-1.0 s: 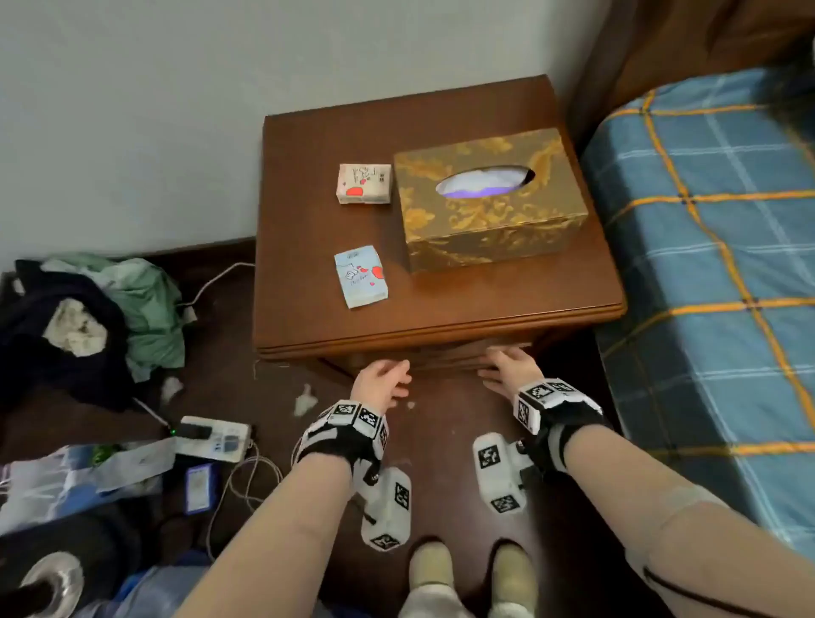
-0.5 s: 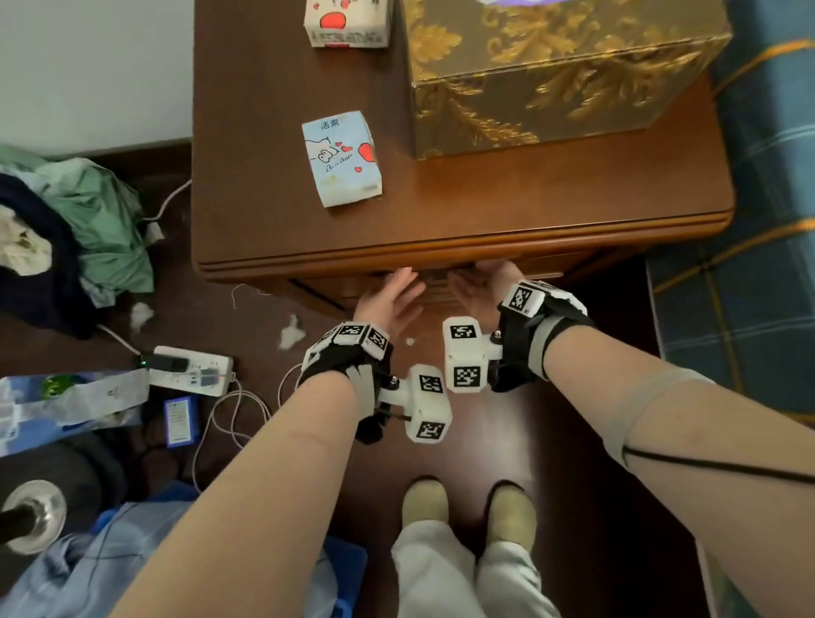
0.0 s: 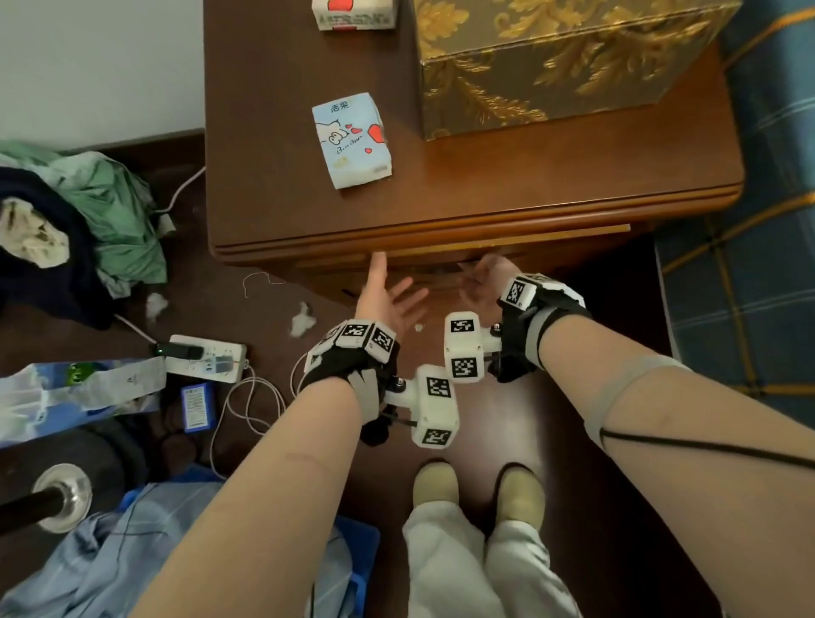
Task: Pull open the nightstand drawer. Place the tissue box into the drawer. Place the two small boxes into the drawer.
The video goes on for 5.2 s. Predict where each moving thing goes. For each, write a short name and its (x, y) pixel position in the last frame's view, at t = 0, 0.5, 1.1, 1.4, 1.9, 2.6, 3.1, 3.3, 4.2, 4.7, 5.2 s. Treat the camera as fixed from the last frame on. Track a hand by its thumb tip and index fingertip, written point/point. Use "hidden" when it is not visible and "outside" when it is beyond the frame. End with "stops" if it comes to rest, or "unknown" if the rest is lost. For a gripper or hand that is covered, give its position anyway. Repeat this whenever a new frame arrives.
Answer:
wooden nightstand drawer: (456, 256) (460, 291) (459, 298) (462, 309) (467, 318) stops
gold patterned tissue box: (560, 48) (560, 48) (560, 48) (560, 48) (560, 48) (587, 116) (577, 309) (537, 318) (515, 307) (513, 287) (513, 287)
small blue tissue pack: (352, 140) (352, 140) (352, 140) (352, 140) (352, 140) (352, 140) (352, 140) (352, 140) (352, 140) (354, 139) (360, 104)
left hand: (378, 250)/(393, 273) (395, 332)/(397, 344) (396, 379)/(408, 341) (401, 408)/(414, 375) (398, 82)/(385, 37) (503, 136)/(464, 90) (509, 396)/(456, 311) (469, 379)/(427, 310) (462, 312)/(419, 301) (348, 126)/(312, 100) (326, 65)/(312, 68)
right hand: (474, 275)/(463, 269) (508, 355)/(497, 383) (540, 371)/(537, 337) (551, 393)/(542, 370) (701, 22)/outside (719, 129)/(756, 106) (707, 371)/(749, 304) (634, 369)/(673, 314) (567, 305)/(581, 291) outside outside

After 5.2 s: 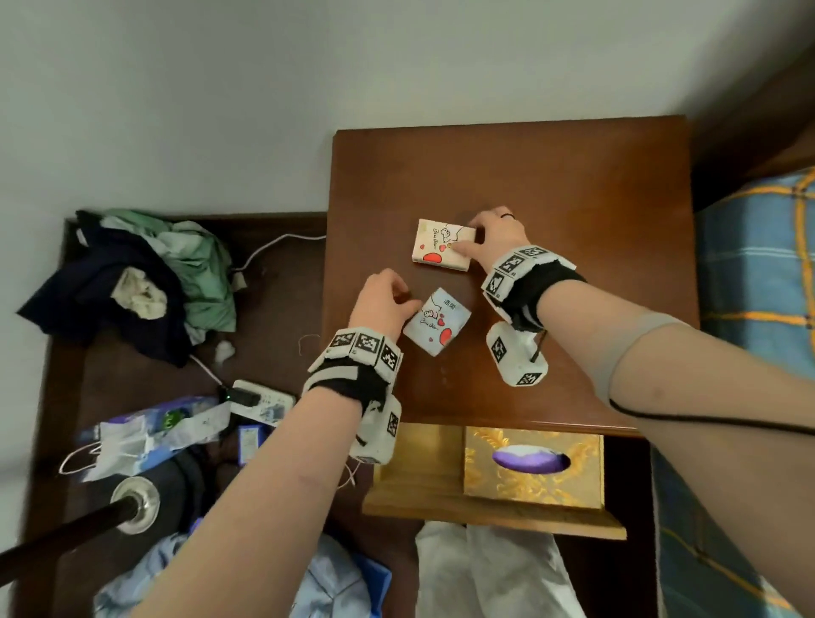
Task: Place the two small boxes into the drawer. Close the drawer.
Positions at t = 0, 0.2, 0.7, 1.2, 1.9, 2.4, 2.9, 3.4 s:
gold patterned tissue box: (532, 468) (532, 468) (532, 468) (532, 468) (533, 464) (532, 454) stops
small blue tissue pack: (437, 321) (441, 323) (436, 314) (428, 418) (431, 452) (445, 453) (445, 463) (445, 464)
small cream-pink tissue pack: (443, 245) (445, 244) (469, 296) (440, 380) hidden hidden hidden hidden
left hand: (418, 299)/(406, 289) (440, 332)/(419, 307) (436, 321)/(416, 307) (432, 424)/(411, 380) (435, 453)/(405, 440) (449, 453)/(433, 442) (439, 449)/(408, 432) (413, 506)/(357, 495)
right hand: (455, 242)/(471, 225) (454, 245)/(472, 229) (474, 291)/(474, 263) (440, 389)/(434, 367) (519, 478)/(518, 457) (507, 486)/(508, 450) (546, 489)/(546, 456) (579, 521)/(601, 522)

